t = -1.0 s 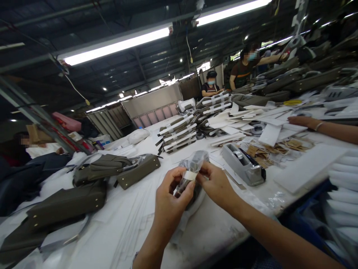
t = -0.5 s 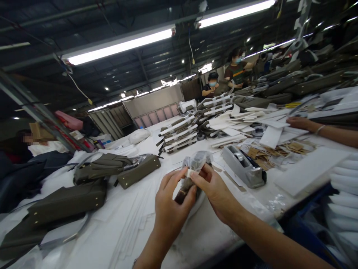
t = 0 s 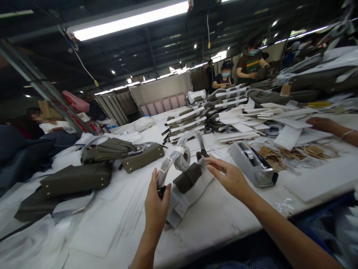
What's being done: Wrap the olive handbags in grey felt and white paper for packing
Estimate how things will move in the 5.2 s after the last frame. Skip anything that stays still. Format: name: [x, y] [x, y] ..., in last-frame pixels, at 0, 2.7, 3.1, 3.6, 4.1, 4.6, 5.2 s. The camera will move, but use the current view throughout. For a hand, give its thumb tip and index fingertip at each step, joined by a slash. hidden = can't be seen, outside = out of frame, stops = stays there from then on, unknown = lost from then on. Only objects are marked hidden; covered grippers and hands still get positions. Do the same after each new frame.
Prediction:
olive handbag in taped wrapping: [186, 187] [187, 106] stops
olive handbag with gold clasp: [143, 157] [143, 157] [150, 149] [126, 134] [117, 114] [199, 204] [197, 205]
left hand: [169, 185]/[155, 170] [174, 120]/[174, 110] [153, 156]/[150, 146] [121, 130]/[119, 132] [108, 110]/[109, 112] [213, 232]/[211, 204] [191, 241]/[194, 212]

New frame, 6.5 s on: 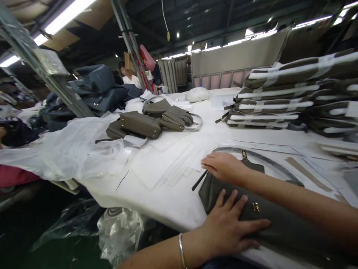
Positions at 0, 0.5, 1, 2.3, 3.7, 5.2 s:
olive handbag with gold clasp: [263, 209] [249, 199] [260, 206] [252, 198] [258, 202] [253, 192]
thin grey wrapping sheet: hidden [167, 163] [174, 150] [256, 202] [258, 204] [255, 192]
left hand: [260, 247]/[269, 221] [260, 246]/[267, 219] [260, 245]/[268, 218] [251, 244]/[250, 220] [255, 221]/[255, 203] [247, 188]/[239, 177]
right hand: [204, 166]/[204, 166] [179, 155]/[172, 157] [193, 138]/[187, 136] [263, 227]/[247, 196] [270, 230]/[256, 205] [274, 196]/[269, 185]

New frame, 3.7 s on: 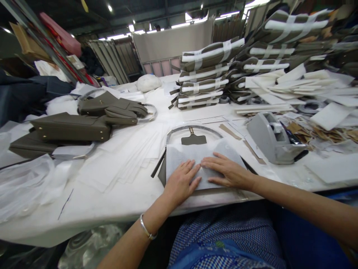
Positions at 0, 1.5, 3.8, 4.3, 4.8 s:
olive handbag with gold clasp: [199, 164] [199, 155] [196, 160] [199, 166] [202, 165]
thin grey wrapping sheet: [201, 166] [199, 158] [202, 169] [201, 169] [205, 170]
left hand: [200, 179]/[200, 166] [193, 157]/[189, 151] [204, 184]/[201, 163] [206, 180]/[201, 164] [201, 185]/[208, 177]
right hand: [209, 180]/[200, 167] [211, 156]/[209, 149] unknown

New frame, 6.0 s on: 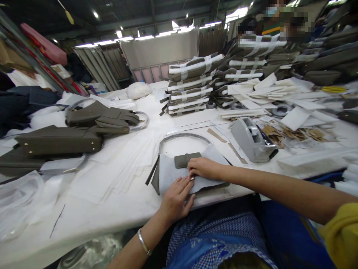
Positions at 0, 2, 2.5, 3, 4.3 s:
white rectangular foam pad: hidden [232, 116] [231, 116] [222, 101] [190, 171]
right hand: [188, 171]/[189, 173] [239, 114]/[240, 113] [237, 117]/[237, 114] [232, 99]/[228, 97] [200, 181]/[189, 175]

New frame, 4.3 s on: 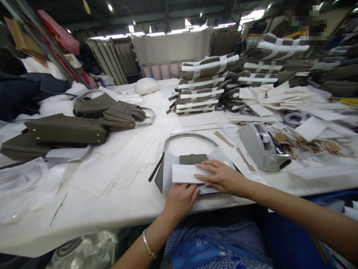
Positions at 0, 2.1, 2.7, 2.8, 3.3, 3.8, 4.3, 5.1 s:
white foam roll: hidden [284, 205] [210, 214] [211, 199] [209, 190] hidden hidden hidden
left hand: [196, 191]/[196, 188] [192, 186]/[203, 174] [196, 185]/[200, 168] [198, 187]/[201, 168] [196, 192]/[202, 170] [194, 187]/[208, 176] [207, 187]/[216, 175] [205, 190]/[215, 176]
right hand: [207, 185]/[195, 177] [290, 210]/[267, 194] [252, 214]/[233, 202] [238, 203]/[225, 193] [229, 197]/[218, 190] [229, 193]/[218, 185] [237, 194]/[227, 186] [238, 189]/[231, 175]

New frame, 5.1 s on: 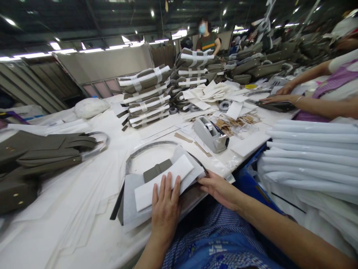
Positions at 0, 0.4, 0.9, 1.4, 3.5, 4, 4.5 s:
olive handbag with gold clasp: [162, 183] [158, 185] [156, 181] [154, 181] [162, 182] hidden hidden
thin grey wrapping sheet: [162, 187] [157, 189] [155, 184] [152, 184] [164, 187] hidden hidden
white rectangular foam pad: [164, 182] [158, 183] [155, 179] [154, 179] [167, 182] hidden hidden
clear plastic strip: [218, 164] [218, 164] [206, 172] [203, 172] [194, 190] hidden hidden
left hand: [176, 195]/[179, 177] [170, 193]/[170, 177] [167, 191]/[167, 174] [165, 190]/[166, 174] [178, 190]/[181, 179] unknown
right hand: [198, 180]/[191, 170] [216, 170]/[211, 165] [213, 176]/[212, 179] [205, 157]/[200, 149] [173, 147]/[173, 150] unknown

